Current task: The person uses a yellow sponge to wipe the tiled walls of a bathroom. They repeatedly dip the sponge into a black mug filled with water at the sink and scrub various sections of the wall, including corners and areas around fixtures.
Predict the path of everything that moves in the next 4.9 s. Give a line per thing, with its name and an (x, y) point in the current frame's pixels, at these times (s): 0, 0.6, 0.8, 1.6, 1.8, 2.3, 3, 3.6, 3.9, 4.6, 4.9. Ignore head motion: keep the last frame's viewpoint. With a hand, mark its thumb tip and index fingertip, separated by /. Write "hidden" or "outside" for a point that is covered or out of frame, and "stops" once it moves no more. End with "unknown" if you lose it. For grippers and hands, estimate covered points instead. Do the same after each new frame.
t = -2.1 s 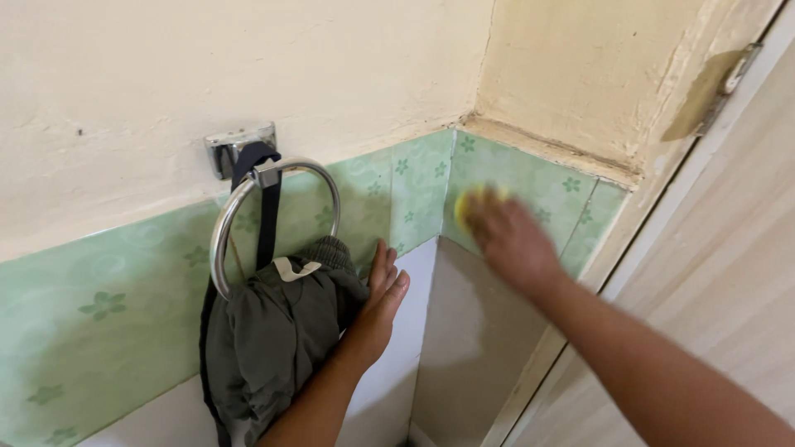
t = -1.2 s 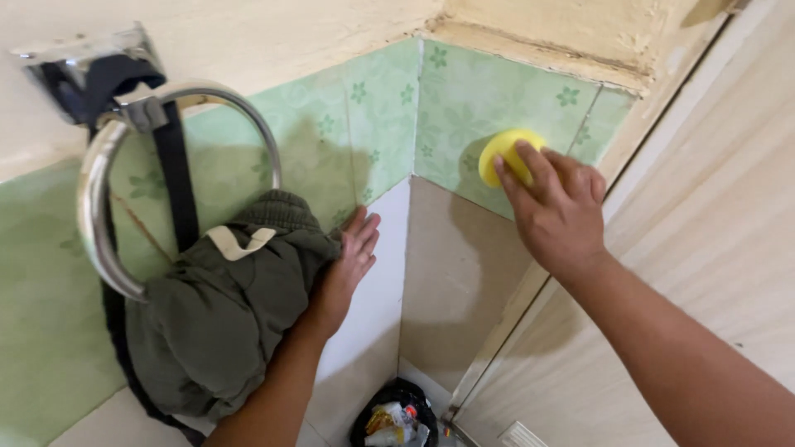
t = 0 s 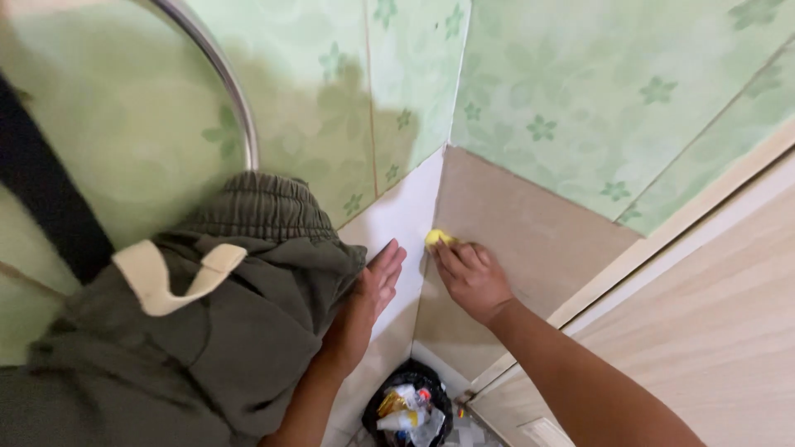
round yellow sponge: (439, 241) (499, 307) (526, 225) outside outside outside (402, 2) (405, 148) (443, 136) (203, 25) outside
dark olive shorts: (193, 335) (218, 339) (191, 340) outside outside outside (159, 354) (140, 390) (114, 377) (151, 363) (195, 333)
left hand: (360, 271)/(392, 247) (356, 293)/(393, 263) (368, 315)/(410, 286) unknown
right hand: (447, 270)/(435, 247) (521, 345)/(500, 319) (555, 271)/(521, 234) outside (395, 26)/outside outside (398, 45)/(418, 8) (409, 183)/(412, 152) (433, 161)/(451, 139) (265, 82)/(241, 7) outside

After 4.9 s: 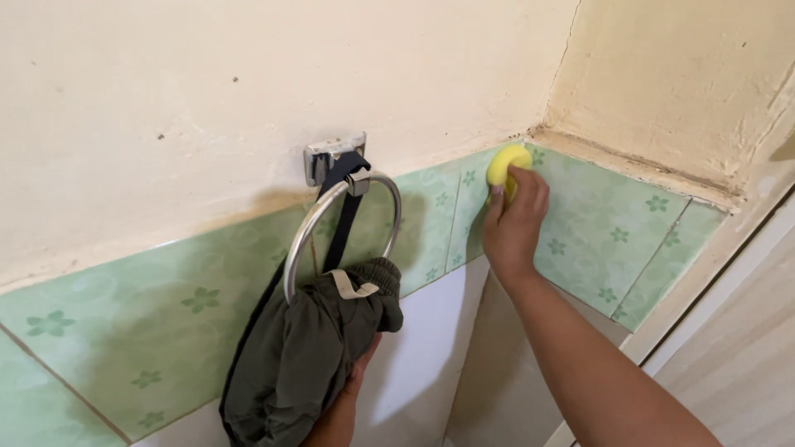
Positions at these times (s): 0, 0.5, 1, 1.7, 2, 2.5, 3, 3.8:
round yellow sponge: (508, 168) (423, 382) outside outside outside outside outside outside
dark olive shorts: (304, 358) (357, 351) stops
left hand: (357, 380)/(372, 347) (389, 416)/(390, 376) outside unknown
right hand: (501, 190)/(513, 171) (434, 402)/(422, 381) outside outside outside outside outside outside

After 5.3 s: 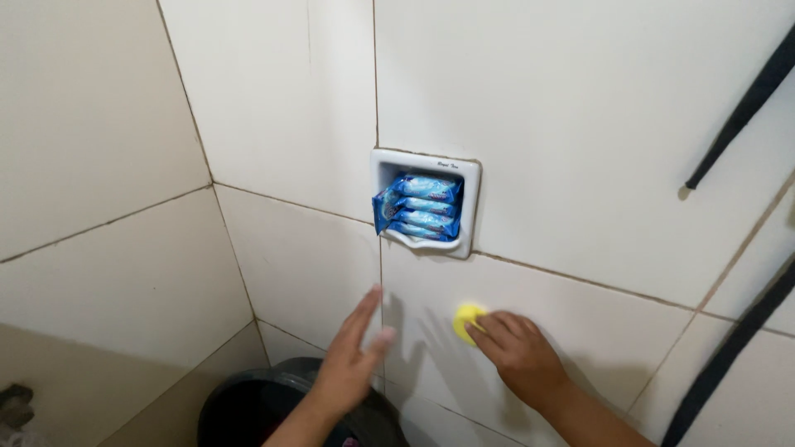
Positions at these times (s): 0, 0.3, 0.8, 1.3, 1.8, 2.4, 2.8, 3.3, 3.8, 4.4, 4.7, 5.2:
round yellow sponge: (472, 324) (466, 261) (505, 294) (546, 274) (621, 266) (553, 372) (681, 233) (714, 206) (512, 317) (428, 264) (437, 282) (479, 340)
left hand: (370, 323)/(371, 289) (475, 315)/(479, 278) (493, 318)/(509, 290) (536, 302)/(555, 277) (586, 296)/(610, 275) (543, 398)/(560, 388) (672, 273)/(697, 244) (701, 241)/(732, 208) (507, 342)/(523, 327) (440, 280)/(426, 266) (438, 299)/(437, 284) (475, 353)/(478, 338)
right hand: (491, 346)/(469, 325) (475, 306)/(474, 270) (543, 320)/(549, 305) (568, 355)/(558, 348) (659, 351)/(646, 344) (710, 375)/(647, 346) outside/(713, 338) outside/(701, 349) (775, 389)/(678, 324) (678, 365)/(590, 327) (638, 348)/(568, 325) (626, 346)/(561, 327)

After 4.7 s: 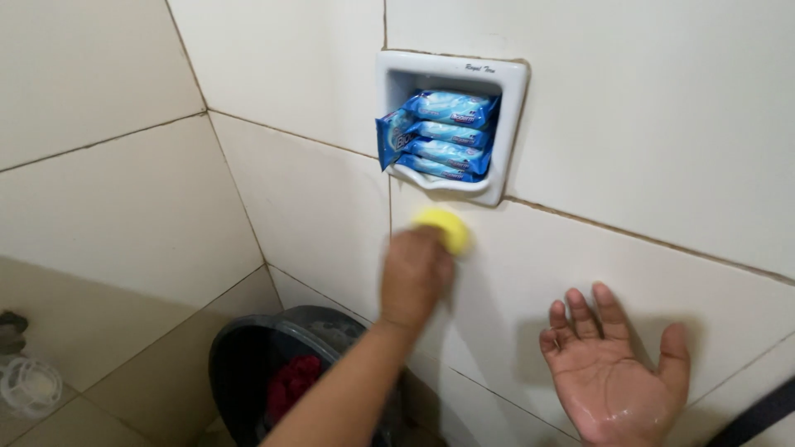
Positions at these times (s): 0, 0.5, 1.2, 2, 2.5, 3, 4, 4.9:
round yellow sponge: (441, 232) (485, 300) (425, 307) (362, 278) (400, 285) (481, 359) (541, 362) (702, 325)
left hand: (441, 251)/(441, 235) (480, 314)/(484, 299) (425, 321)/(427, 311) (369, 289)/(360, 281) (403, 293)/(396, 289) (481, 382)/(494, 370) (541, 384)/(552, 372) (688, 358)/(716, 349)
right hand: (681, 325)/(593, 291) (665, 322)/(584, 293) (588, 317)/(525, 305) (581, 334)/(526, 326) (602, 366)/(562, 354) (633, 385)/(589, 374) (747, 443)/(693, 415) outside

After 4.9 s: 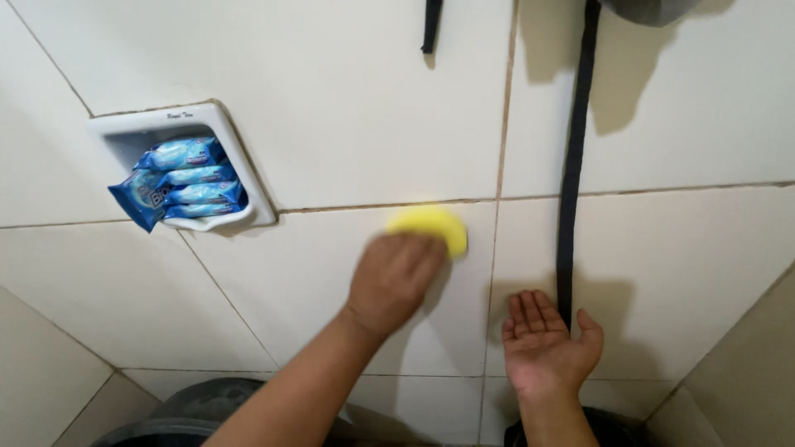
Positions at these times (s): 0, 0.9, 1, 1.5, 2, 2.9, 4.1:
round yellow sponge: (430, 232) (463, 207) (478, 234) (493, 326) (615, 247) (595, 320) outside
left hand: (433, 259)/(441, 244) (475, 240)/(479, 220) (490, 261)/(496, 243) (487, 349)/(501, 339) (617, 284)/(629, 277) (598, 350)/(603, 346) outside
right hand: (584, 310)/(537, 291) (601, 324)/(559, 302) (605, 327)/(563, 306) (673, 336)/(625, 313) outside/(772, 342) outside outside

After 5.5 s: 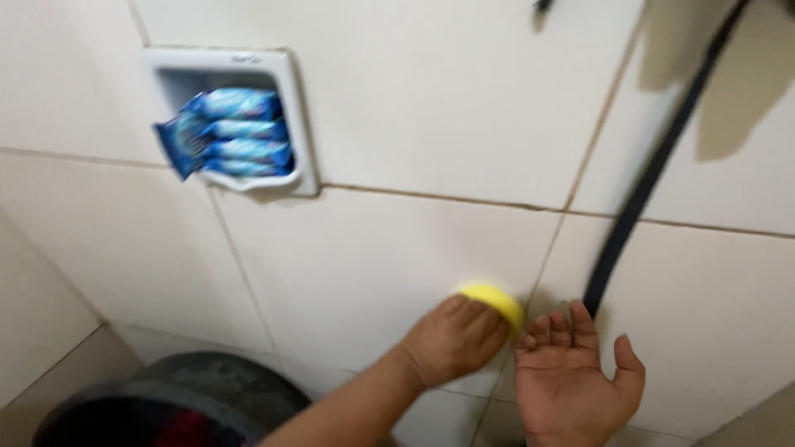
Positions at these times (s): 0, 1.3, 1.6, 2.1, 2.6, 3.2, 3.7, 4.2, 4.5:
round yellow sponge: (492, 307) (262, 326) (307, 362) (263, 234) (293, 354) (254, 348) (180, 285) (137, 198) (230, 314)
left hand: (484, 335)/(496, 324) (264, 335)/(258, 333) (300, 366)/(300, 351) (95, 330)/(144, 302) (170, 351)/(155, 329) (188, 373)/(157, 336) (189, 382)/(147, 324) (193, 382)/(147, 319) (195, 383)/(155, 321)
right hand: (625, 338)/(578, 306) (405, 326)/(377, 322) (304, 363)/(322, 324) (275, 250)/(248, 234) (312, 362)/(293, 353) (277, 369)/(255, 356) (197, 305)/(175, 287) (154, 223)/(128, 206) (251, 339)/(230, 323)

